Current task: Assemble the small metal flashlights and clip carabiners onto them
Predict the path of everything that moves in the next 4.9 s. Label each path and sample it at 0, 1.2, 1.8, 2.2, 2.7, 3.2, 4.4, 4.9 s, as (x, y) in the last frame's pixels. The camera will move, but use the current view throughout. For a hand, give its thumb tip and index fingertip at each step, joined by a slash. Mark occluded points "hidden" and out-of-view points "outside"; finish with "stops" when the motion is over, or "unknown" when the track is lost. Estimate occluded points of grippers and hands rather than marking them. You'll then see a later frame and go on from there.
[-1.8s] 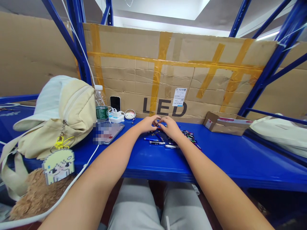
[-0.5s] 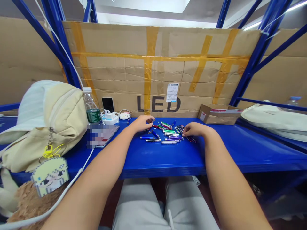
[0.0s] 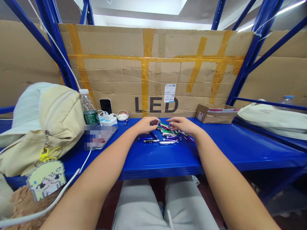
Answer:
small metal carabiner: (168, 121) (162, 120) (161, 122) (162, 122) hidden hidden hidden (162, 120)
right hand: (169, 124)/(166, 122) (162, 121)/(162, 123) (162, 122)/(164, 127) (162, 121)/(162, 129) (161, 126)/(162, 128) (160, 127)/(161, 127) (162, 127)/(162, 128) (162, 120)/(162, 128)

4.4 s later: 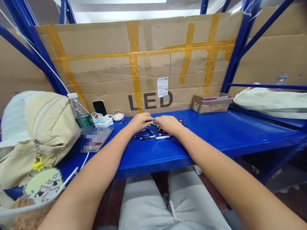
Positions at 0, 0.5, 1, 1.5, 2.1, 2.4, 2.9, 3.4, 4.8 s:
small blue metal flashlight: (152, 120) (153, 115) (152, 120) (153, 117) (154, 116) (153, 116) (153, 116) (154, 116) (142, 115)
left hand: (153, 122)/(156, 121) (153, 117)/(155, 117) (152, 122)/(154, 121) (152, 119)/(155, 116) (154, 118)/(155, 117) (153, 119)/(154, 117) (154, 116)/(153, 118) (155, 120)/(156, 117) (145, 117)/(145, 113)
right hand: (157, 123)/(157, 123) (156, 115)/(156, 123) (157, 123)/(157, 123) (155, 119)/(155, 125) (157, 114)/(158, 121) (156, 119)/(157, 122) (155, 116)/(156, 121) (157, 117)/(159, 121) (174, 122)/(173, 121)

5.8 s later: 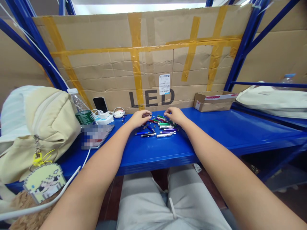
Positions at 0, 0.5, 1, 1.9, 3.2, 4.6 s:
small blue metal flashlight: (149, 114) (154, 113) (153, 114) (154, 114) (142, 115) hidden
left hand: (151, 118)/(152, 115) (155, 116)/(157, 114) (156, 115)/(157, 113) (155, 117)/(157, 116) (142, 122)/(141, 120) (137, 119)/(137, 118)
right hand: (164, 115)/(165, 115) (157, 112)/(158, 114) (157, 112)/(160, 116) (157, 115)/(158, 115) (167, 114)/(168, 117) (149, 123)/(148, 125)

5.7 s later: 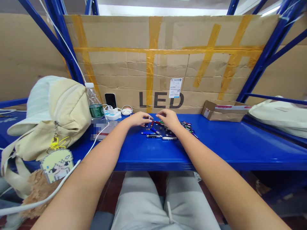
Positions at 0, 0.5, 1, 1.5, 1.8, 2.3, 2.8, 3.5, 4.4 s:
left hand: (152, 122)/(154, 121) (155, 127)/(155, 126) (155, 125)/(154, 124) (152, 122)/(152, 120) (152, 121)/(151, 119) (156, 121)/(155, 119) (153, 121)/(153, 122) (151, 118)/(150, 116) (150, 118)/(148, 117)
right hand: (157, 117)/(156, 117) (153, 120)/(148, 119) (155, 118)/(152, 116) (149, 129)/(149, 126) (150, 126)/(151, 126) (152, 116)/(152, 117) (151, 117)/(151, 118) (149, 127)/(148, 128) (148, 124)/(148, 124)

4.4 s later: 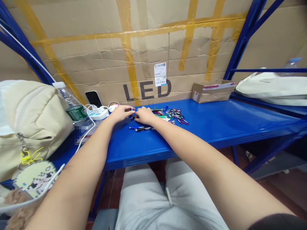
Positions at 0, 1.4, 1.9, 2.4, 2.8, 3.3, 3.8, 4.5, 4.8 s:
small blue metal flashlight: (131, 111) (135, 113) (137, 112) (142, 108) stops
left hand: (136, 112)/(135, 111) (141, 115)/(140, 113) (142, 113)/(143, 111) (146, 111)/(144, 111) (145, 110)/(146, 109) stops
right hand: (135, 118)/(136, 118) (158, 112)/(158, 113) (149, 118)/(148, 118) (146, 108)/(145, 108) (145, 107)/(147, 112) (147, 109)/(148, 112) (147, 109)/(149, 114) (147, 109)/(149, 112) (147, 108)/(149, 110)

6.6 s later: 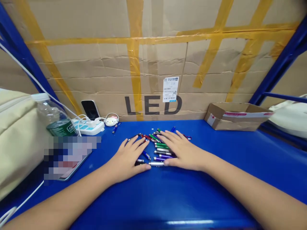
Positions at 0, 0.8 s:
left hand: (149, 165)/(148, 141) (137, 158)/(148, 145)
right hand: (164, 160)/(158, 134) (184, 130)/(181, 131)

